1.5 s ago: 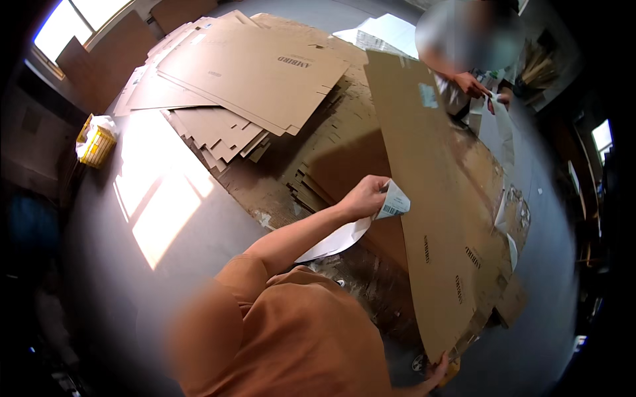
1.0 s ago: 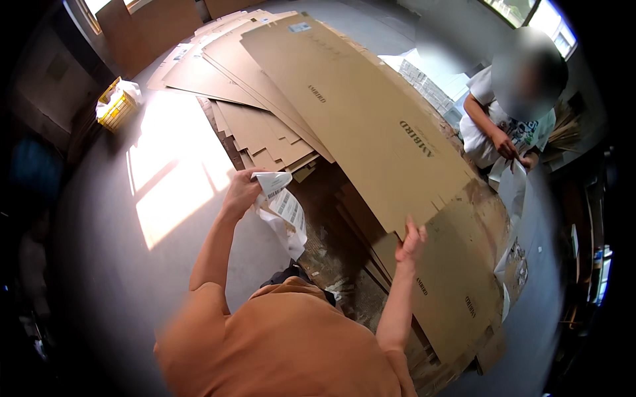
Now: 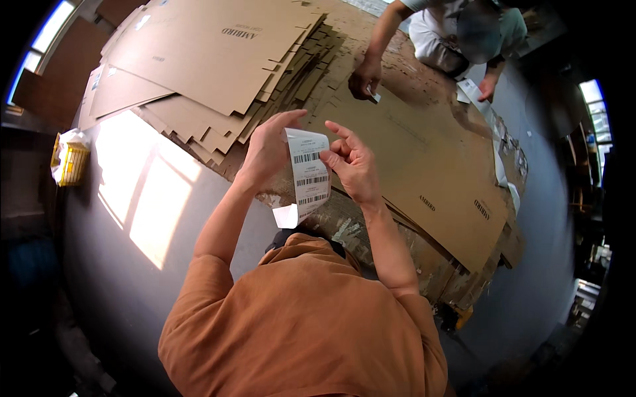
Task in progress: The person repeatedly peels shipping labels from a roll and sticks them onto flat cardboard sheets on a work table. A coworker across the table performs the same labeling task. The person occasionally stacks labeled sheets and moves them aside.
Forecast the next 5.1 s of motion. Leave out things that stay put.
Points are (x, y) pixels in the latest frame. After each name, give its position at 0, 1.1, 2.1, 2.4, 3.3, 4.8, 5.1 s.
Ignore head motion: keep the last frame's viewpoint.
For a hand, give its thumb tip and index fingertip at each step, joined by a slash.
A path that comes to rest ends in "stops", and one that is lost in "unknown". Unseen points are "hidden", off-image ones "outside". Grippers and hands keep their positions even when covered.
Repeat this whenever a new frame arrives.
white barcode label strip: (310, 179) (346, 170) (335, 181) (338, 184) (393, 189) (347, 181) (355, 167)
flat AMBIRD cardboard sheet: (422, 169) (422, 169) (422, 169) (428, 181) (417, 165) (216, 43) (216, 43)
small white barcode label: (307, 152) (367, 106) (364, 101) (372, 100) (383, 76) hidden hidden
small white barcode label: hidden hidden hidden hidden hidden (352, 159) (380, 124)
left hand: (302, 140)/(302, 114) (339, 148)/(336, 148) (343, 152)/(337, 153) (346, 160)/(345, 155) (391, 155)/(388, 165) (345, 153)/(345, 151) (339, 144)/(337, 144)
right hand: (324, 155)/(328, 126) (374, 110)/(374, 113) (468, 239)/(473, 243) (470, 261)/(475, 265) (476, 291)/(473, 288) (371, 155)/(374, 152) (391, 128)/(391, 129)

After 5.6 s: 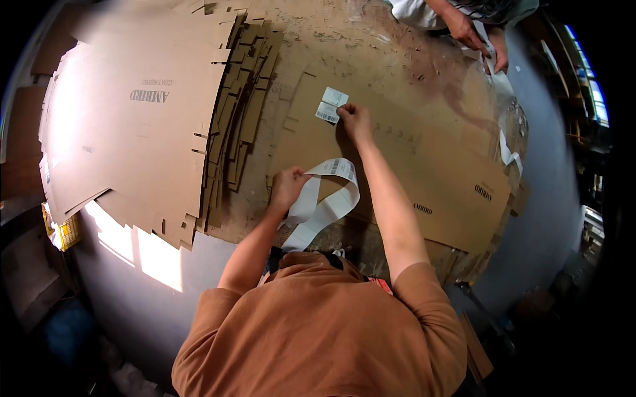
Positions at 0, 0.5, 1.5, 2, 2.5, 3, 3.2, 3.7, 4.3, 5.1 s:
white barcode label strip: (336, 189) (336, 186) (347, 215) (362, 225) (269, 267) (193, 304) (180, 325) (266, 278) (311, 203) (323, 193)
flat AMBIRD cardboard sheet: (393, 164) (393, 164) (413, 178) (413, 172) (316, 115) (112, 139) (113, 148) stops
small white barcode label: (329, 113) (327, 111) (350, 119) (363, 106) outside (21, 213) (20, 236) hidden hidden hidden
small white barcode label: hidden hidden hidden hidden hidden hidden hidden (237, 315) (328, 195) (324, 113)
left hand: (310, 176)/(304, 177) (305, 172)/(300, 173) (337, 202)/(331, 201) (371, 196)/(370, 195) (220, 239)/(227, 225) (149, 308)/(145, 306) (136, 323)/(135, 325) (240, 252)/(243, 243) (296, 182)/(294, 178) (302, 178)/(297, 177)
right hand: (339, 110)/(339, 112) (384, 127)/(396, 128) (492, 250)/(490, 252) (482, 284)/(480, 280) (443, 254)/(439, 252) (214, 175)/(215, 176) (201, 201)/(202, 195) (263, 266)/(257, 243) (346, 172)/(348, 171) (333, 114)/(338, 114)

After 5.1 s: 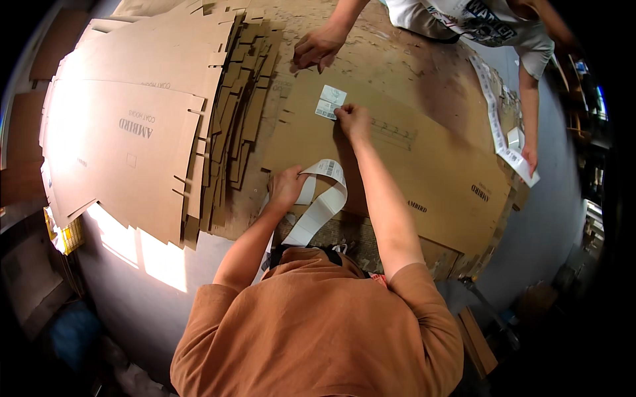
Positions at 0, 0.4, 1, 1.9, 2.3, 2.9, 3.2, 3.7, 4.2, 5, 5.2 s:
white barcode label strip: (328, 189) (326, 188) (312, 272) (312, 344) (338, 252) (349, 224) (346, 215) (343, 213) (372, 213) (365, 210) (363, 211)
flat AMBIRD cardboard sheet: hidden hidden hidden hidden (398, 169) (398, 169) (398, 169) (398, 169) (398, 169) (404, 159) (396, 154)
small white barcode label: hidden hidden (310, 304) outside (433, 350) (347, 138) (331, 125) (327, 125) (336, 126) (349, 130) (333, 130)
left hand: (307, 174)/(301, 173) (304, 175)/(301, 172) (299, 246)/(301, 236) (269, 310)/(273, 313) (313, 253)/(322, 244) (318, 226)/(326, 215) (317, 214)/(323, 204) (318, 211)/(324, 202) (339, 218)/(341, 212) (348, 212)/(345, 206) (349, 212)/(344, 207)
right hand: (335, 110)/(341, 111) (348, 124)/(355, 120) (319, 256)/(310, 230) (344, 363)/(342, 379) (458, 256)/(460, 248) (353, 124)/(353, 124) (340, 118)/(340, 119) (340, 118)/(352, 118) (448, 210)/(452, 211) (483, 220)/(483, 224) (483, 215)/(488, 221)

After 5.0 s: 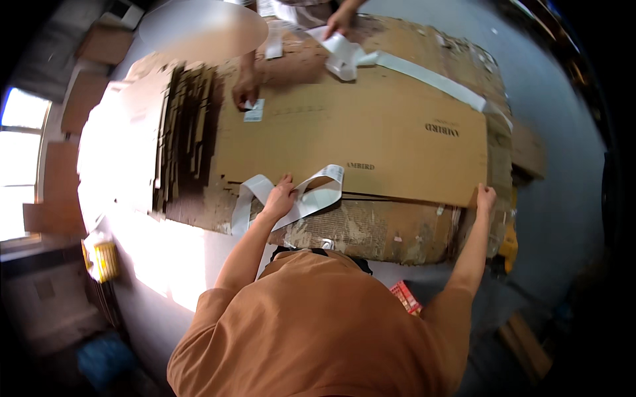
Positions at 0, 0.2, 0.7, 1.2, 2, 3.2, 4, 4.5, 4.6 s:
white barcode label strip: (313, 191) (310, 192) (313, 190) (295, 196) (184, 228) (235, 189) (274, 184) (272, 170) (274, 168)
flat AMBIRD cardboard sheet: (353, 139) (345, 138) (336, 135) (349, 146) (146, 116) (139, 141) stops
small white barcode label: (253, 115) (245, 121) (244, 121) (235, 129) hidden hidden hidden hidden hidden
small white barcode label: hidden hidden hidden hidden hidden (214, 168) (260, 128) (264, 120) (264, 119)
left hand: (293, 193)/(291, 190) (293, 193)/(291, 191) (295, 191)/(294, 186) (286, 182)/(293, 175) (161, 236)/(148, 223) (219, 160)/(214, 144) (255, 166)/(253, 166) stops
right hand: (478, 180)/(482, 185) (476, 175)/(486, 180) (484, 177)/(488, 182) (520, 195)/(517, 199) (226, 135)/(236, 126) (225, 162)/(226, 152) (271, 124)/(274, 127) (273, 116)/(278, 117) (273, 115)/(278, 116)

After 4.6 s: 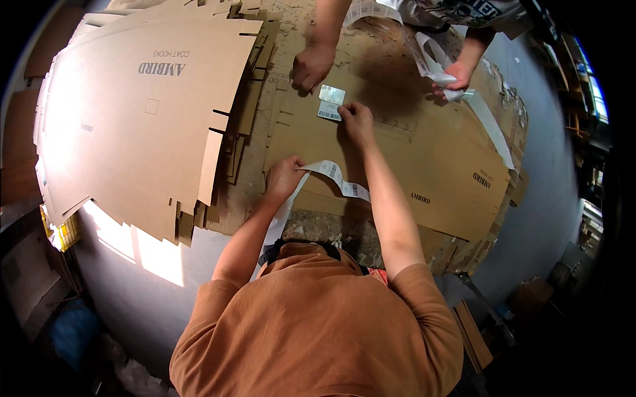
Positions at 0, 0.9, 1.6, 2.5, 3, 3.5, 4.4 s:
white barcode label strip: (330, 175) (327, 171) (328, 179) (358, 264) (349, 215) (346, 211) (348, 216)
small white barcode label: hidden hidden hidden (358, 254) (354, 145) (327, 108) (321, 105)
left hand: (308, 170)/(301, 165) (306, 169)/(299, 165) (304, 174)/(303, 168) (348, 235)/(345, 229) (322, 196)/(319, 189) (319, 188)/(315, 183) (316, 187)/(311, 184)
right hand: (341, 108)/(343, 109) (336, 107)/(339, 109) (369, 119)/(375, 118) (370, 246)/(371, 238) (365, 140)/(363, 141) (336, 106)/(336, 107) (426, 169)/(429, 170)

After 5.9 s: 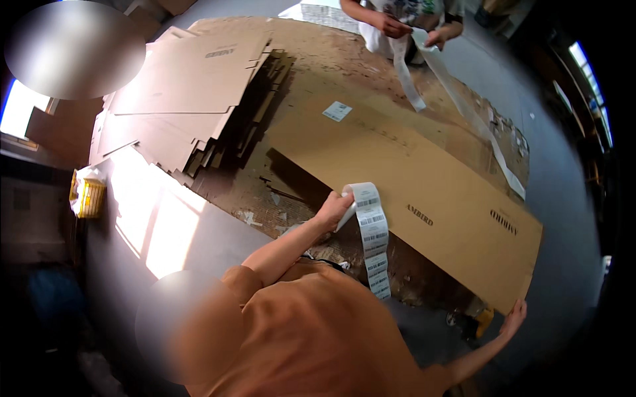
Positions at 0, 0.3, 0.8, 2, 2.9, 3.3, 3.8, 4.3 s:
white barcode label strip: (370, 218) (302, 171) (198, 179) (312, 179) (332, 158) (331, 158) (354, 230) (360, 232)
flat AMBIRD cardboard sheet: (407, 189) (350, 100) (185, 85) (183, 69) stops
flat AMBIRD cardboard sheet: hidden hidden (381, 159) (381, 159) (381, 159) (381, 159) (391, 179) (414, 187)
small white barcode label: (334, 115) outside (124, 72) hidden hidden hidden hidden hidden
small white barcode label: hidden hidden hidden (315, 139) (324, 121) (324, 121) (311, 114) (326, 111)
left hand: (357, 194)/(361, 198) (283, 141)/(289, 130) (168, 191)/(165, 180) (301, 151)/(298, 153) (310, 139)/(312, 135) (308, 137)/(312, 135) (335, 205)/(341, 203) (336, 202)/(342, 201)
right hand: (517, 299)/(514, 297) (468, 266)/(465, 262) (256, 98)/(261, 103) (326, 137)/(329, 137) (332, 122)/(335, 125) (337, 123)/(347, 124) (472, 247)/(483, 252) (488, 256)/(494, 263)

